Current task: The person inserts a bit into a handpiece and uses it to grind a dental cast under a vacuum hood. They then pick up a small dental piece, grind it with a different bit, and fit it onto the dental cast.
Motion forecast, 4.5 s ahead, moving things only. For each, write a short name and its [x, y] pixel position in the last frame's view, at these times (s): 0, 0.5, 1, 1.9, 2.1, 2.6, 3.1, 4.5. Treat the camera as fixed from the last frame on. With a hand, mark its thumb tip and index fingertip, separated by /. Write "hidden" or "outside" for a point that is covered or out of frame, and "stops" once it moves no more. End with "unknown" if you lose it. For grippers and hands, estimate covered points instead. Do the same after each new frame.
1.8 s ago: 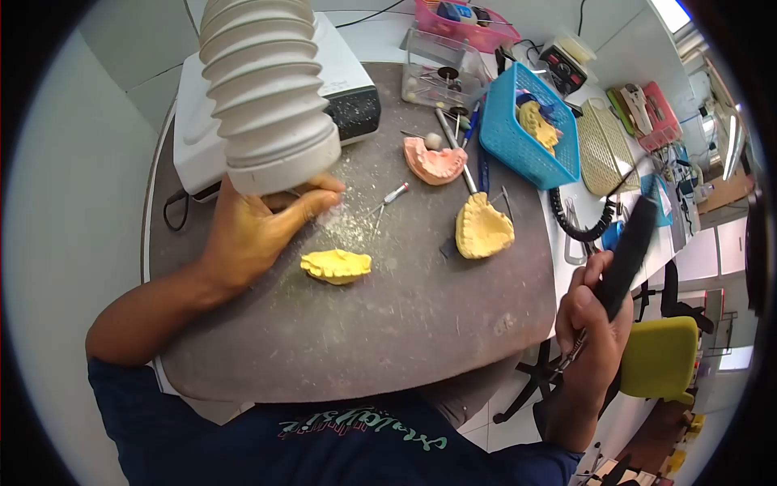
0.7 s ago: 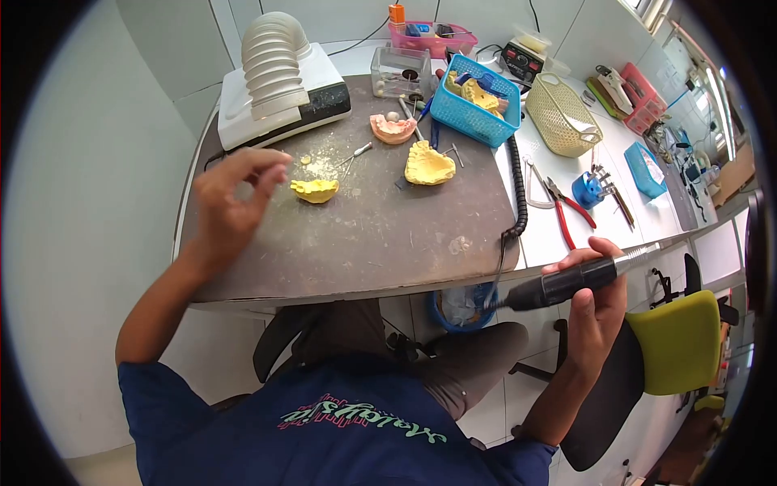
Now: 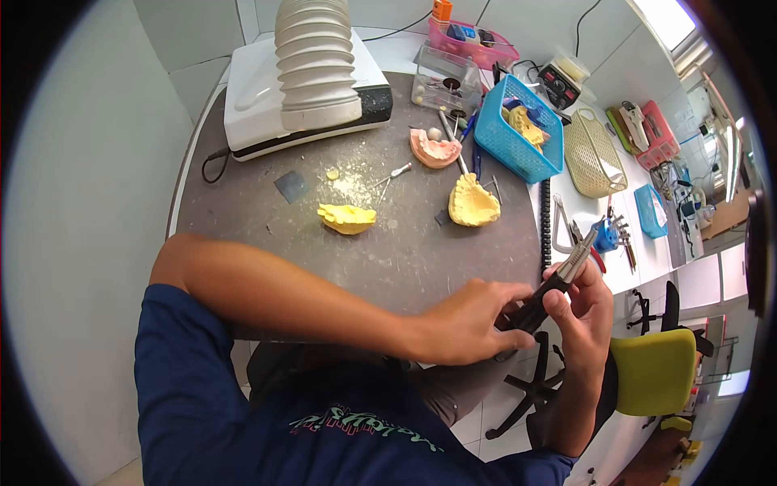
black rotary handpiece: [546, 295] [531, 282] [526, 258] [526, 264] [526, 263] [525, 263] [519, 255] [544, 225]
green-tipped polishing bit: hidden hidden hidden [522, 121] [542, 129] [534, 152] [518, 161] [528, 166]
left hand: [534, 341]/[532, 311] [529, 324]/[515, 291] [528, 304]/[509, 282] [531, 310]/[520, 280] [530, 314]/[521, 282] [530, 312]/[523, 282] [530, 300]/[521, 279] [363, 165]/[359, 119]
right hand: [547, 292]/[547, 269] [530, 161]/[529, 168] [471, 70]/[470, 70] [523, 119]/[518, 111] [545, 125]/[540, 118] [538, 145]/[533, 138] [533, 154]/[524, 149] [524, 222]/[524, 207]

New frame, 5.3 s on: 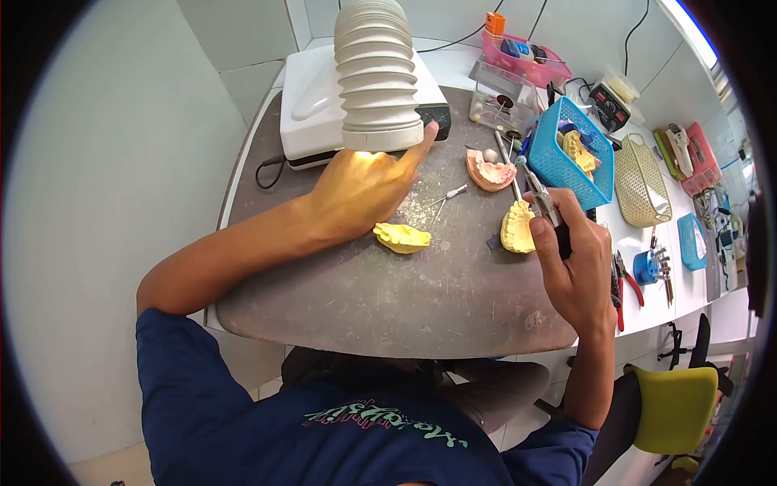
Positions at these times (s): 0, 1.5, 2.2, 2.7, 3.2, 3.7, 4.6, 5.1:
black rotary handpiece: [552, 221] [562, 179] [477, 167] [454, 170] [475, 176] [454, 187] stops
green-tipped polishing bit: [521, 162] [526, 119] [442, 151] hidden hidden hidden hidden hidden
left hand: [410, 174]/[433, 121] [388, 183]/[409, 141] [411, 176]/[413, 162] [387, 187]/[391, 169] [389, 182]/[398, 166] stops
right hand: [536, 217]/[539, 202] [537, 170]/[544, 157] [471, 177]/[484, 162] [467, 164]/[443, 120] [439, 194]/[470, 150] [399, 214]/[465, 196] [406, 209]/[469, 195] [409, 201]/[468, 191]

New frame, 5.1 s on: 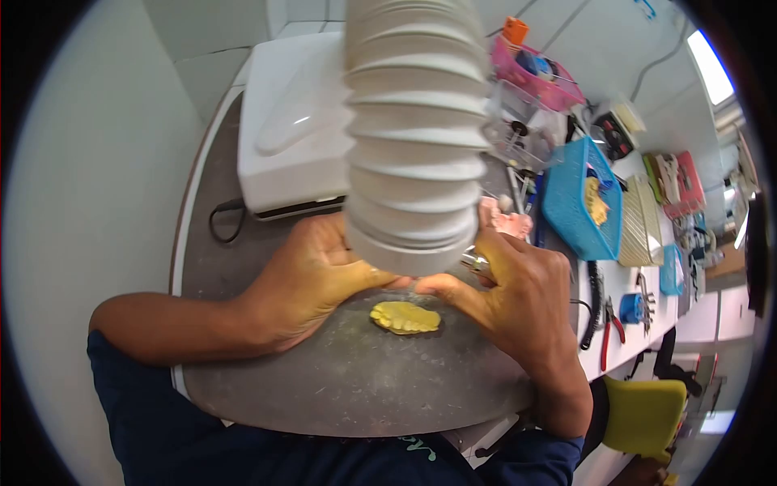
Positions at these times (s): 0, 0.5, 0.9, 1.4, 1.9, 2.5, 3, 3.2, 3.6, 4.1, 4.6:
black rotary handpiece: [478, 264] [603, 270] [555, 389] [518, 369] [513, 359] [538, 382] [591, 319] [571, 259] [491, 267] [487, 263] [484, 266]
small tooth-colored dental piece: [386, 251] [386, 251] [386, 251] [386, 251] [386, 251] [386, 251] [394, 255] [411, 250] hidden hidden hidden
green-tipped polishing bit: hidden [612, 217] [603, 278] [528, 261] [516, 254] [615, 295] [638, 217] [583, 172] hidden hidden hidden
left hand: [407, 269]/[416, 234] [382, 275]/[389, 255] [549, 427]/[559, 374] [536, 414]/[529, 395] [532, 413]/[525, 393] [520, 421]/[520, 388] [382, 270]/[389, 251] [420, 270]/[412, 245] [412, 267]/[427, 232] [411, 264]/[429, 241] [414, 278]/[429, 225]
right hand: [421, 285]/[491, 271] [590, 286]/[588, 276] [571, 399]/[543, 362] [529, 314]/[523, 286] [527, 247]/[509, 262] [562, 376]/[528, 355] [583, 304]/[572, 280] [555, 252]/[556, 229] [429, 283]/[498, 283] [432, 266]/[485, 274] [422, 276]/[486, 281]

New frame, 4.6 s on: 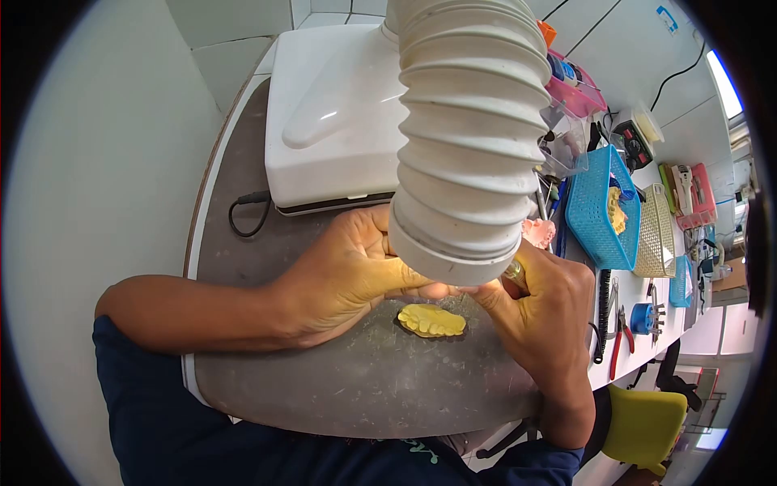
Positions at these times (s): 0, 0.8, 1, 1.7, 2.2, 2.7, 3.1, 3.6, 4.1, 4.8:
black rotary handpiece: [515, 272] [504, 279] [504, 279] [504, 279] [505, 280] [509, 273] [512, 271] [514, 274] [504, 281] [501, 283]
right hand: [454, 280]/[515, 286] [441, 303]/[517, 300] unknown

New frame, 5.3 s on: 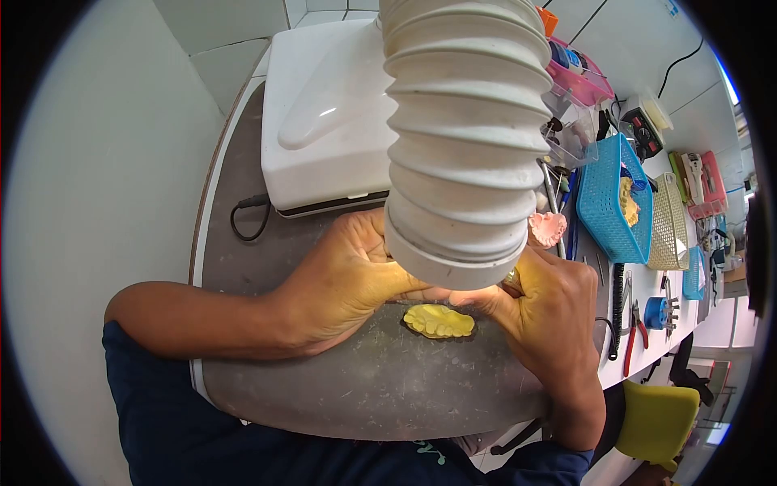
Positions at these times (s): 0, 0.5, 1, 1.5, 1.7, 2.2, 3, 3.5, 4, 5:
left hand: [449, 285]/[465, 240] [453, 279]/[463, 234] [449, 277]/[463, 232] [451, 276]/[463, 235] [446, 271]/[461, 231] [448, 274]/[460, 233] [445, 274]/[460, 236] [447, 274]/[460, 238] [450, 277]/[463, 253] [456, 275]/[473, 257]
right hand: [447, 295]/[521, 289] [447, 296]/[518, 290] [444, 299]/[518, 290] [450, 292]/[519, 288] [447, 295]/[516, 288] [443, 295]/[516, 289] [444, 297]/[515, 290] [444, 298]/[516, 289] [444, 302]/[516, 292] [440, 317]/[517, 294]

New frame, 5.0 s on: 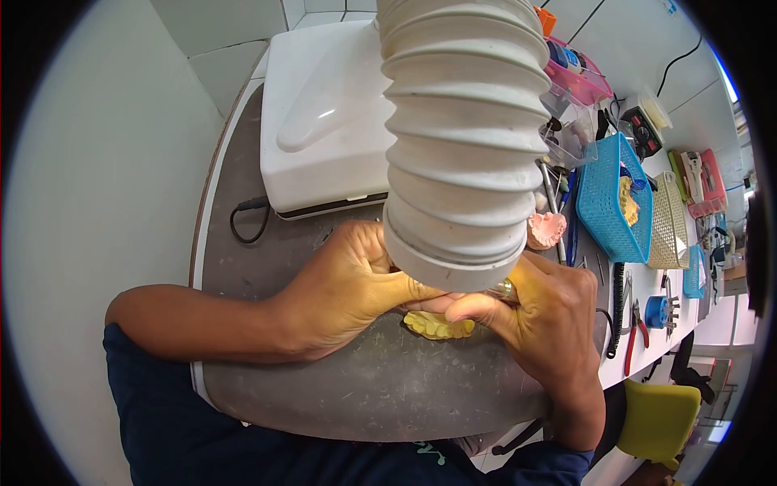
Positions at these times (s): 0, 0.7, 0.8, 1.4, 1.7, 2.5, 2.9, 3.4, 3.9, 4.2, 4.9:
left hand: [456, 276]/[472, 257] [457, 283]/[471, 263] [455, 283]/[470, 263] [456, 279]/[469, 265] [457, 278]/[470, 263] [445, 287]/[464, 233] [452, 292]/[466, 238] [452, 293]/[462, 228] [450, 303]/[461, 244] [454, 295]/[463, 232] [456, 290]/[465, 236]
right hand: [441, 318]/[517, 294] [445, 319]/[520, 294] [445, 315]/[522, 292] [444, 322]/[522, 297] [444, 323]/[523, 297] [452, 304]/[526, 299] [449, 312]/[519, 303] [448, 314]/[524, 302] stops

